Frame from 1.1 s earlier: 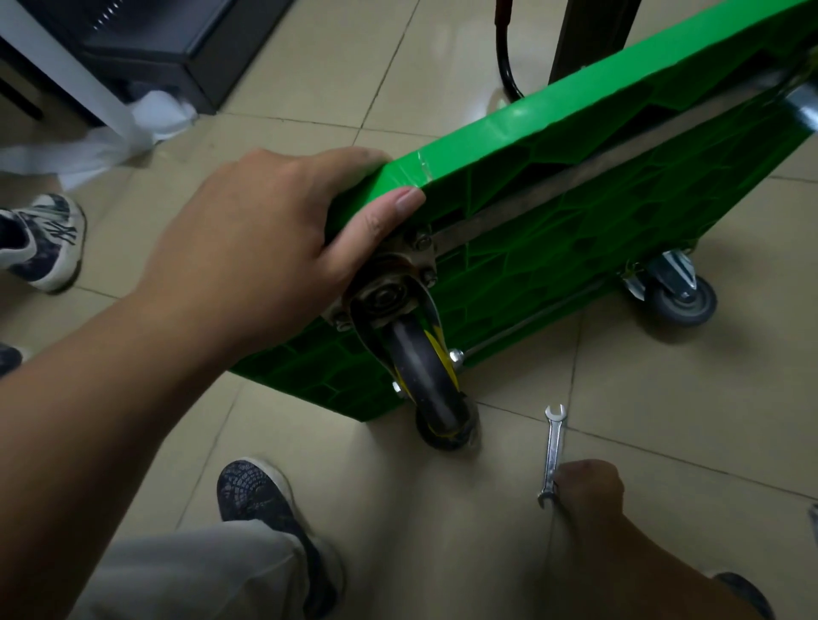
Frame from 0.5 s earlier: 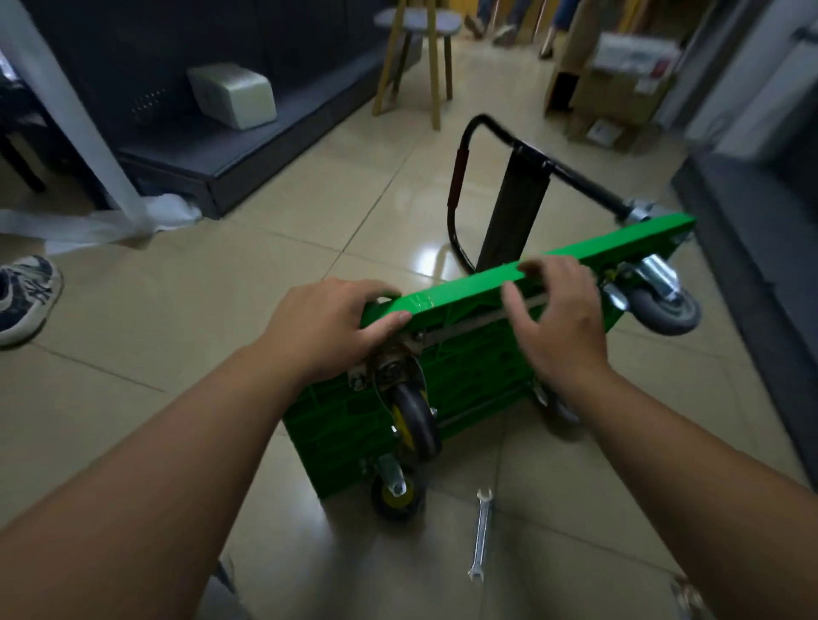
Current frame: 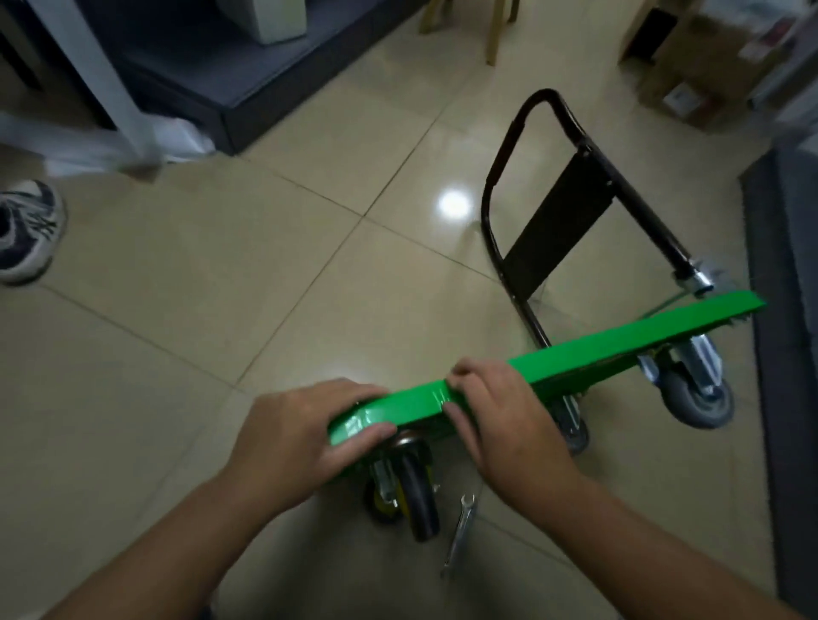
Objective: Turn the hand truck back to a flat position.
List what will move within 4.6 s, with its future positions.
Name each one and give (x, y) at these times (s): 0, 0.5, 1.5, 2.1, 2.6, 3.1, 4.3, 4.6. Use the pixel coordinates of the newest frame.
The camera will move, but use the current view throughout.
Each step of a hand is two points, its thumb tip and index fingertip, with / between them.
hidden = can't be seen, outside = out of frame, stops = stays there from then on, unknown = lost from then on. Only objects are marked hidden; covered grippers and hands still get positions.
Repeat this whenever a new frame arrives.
green platform hand truck: (530, 384) (562, 340) (562, 340) (562, 340) (569, 342) (550, 350) (636, 252) (633, 239)
right hand: (452, 402)/(457, 388) (505, 160)/(488, 90) outside outside (563, 89)/(567, 111) (543, 111)/(541, 129) outside outside

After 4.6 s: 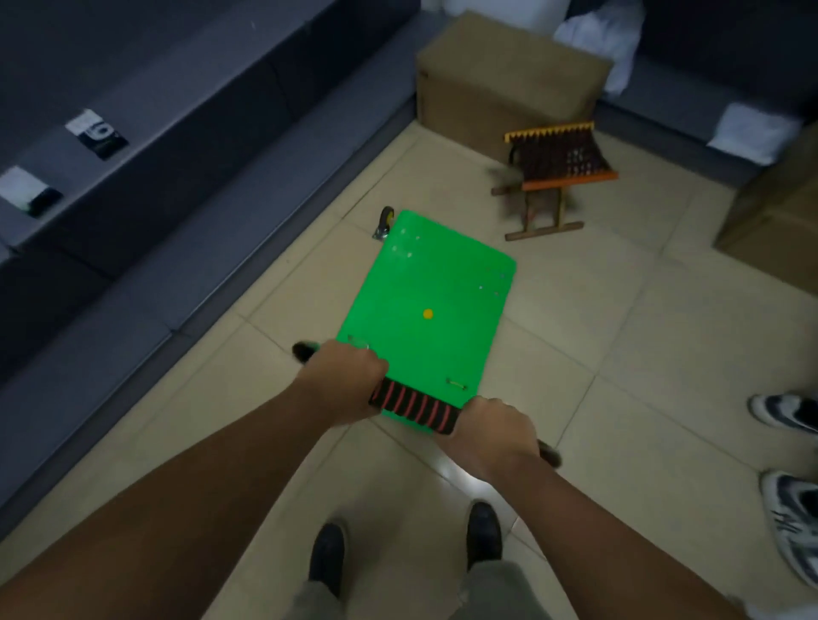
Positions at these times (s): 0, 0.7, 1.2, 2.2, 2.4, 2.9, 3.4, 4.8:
green platform hand truck: (427, 313) (383, 430) (348, 578) outside outside outside (389, 566) (556, 287)
left hand: (385, 391)/(378, 374) (282, 599)/(296, 555) outside outside outside outside outside (500, 322)/(491, 306)
right hand: (433, 423)/(460, 428) outside outside outside outside outside outside (563, 322)/(587, 333)

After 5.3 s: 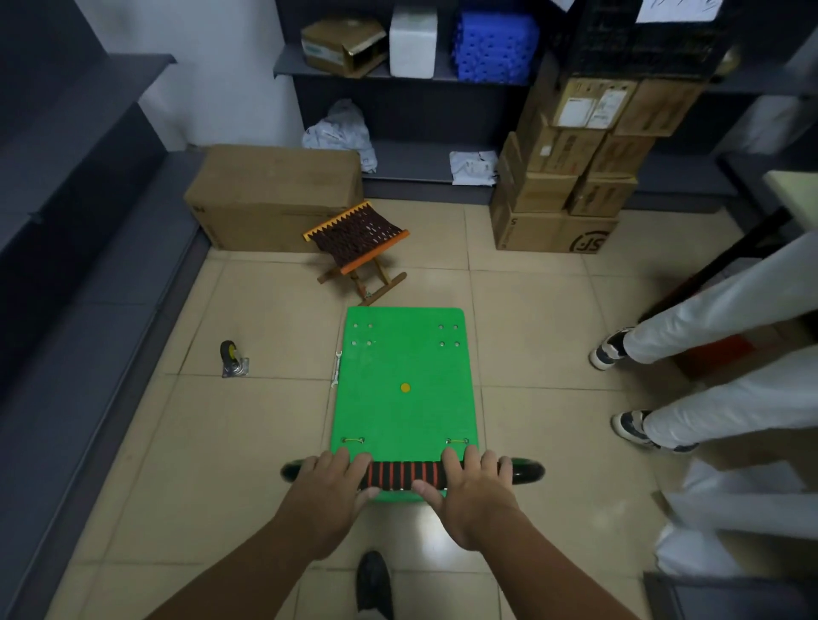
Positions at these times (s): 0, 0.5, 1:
green platform hand truck: (405, 387) (420, 601) outside
left hand: (373, 490)/(363, 473) outside outside
right hand: (423, 482)/(450, 450) outside outside

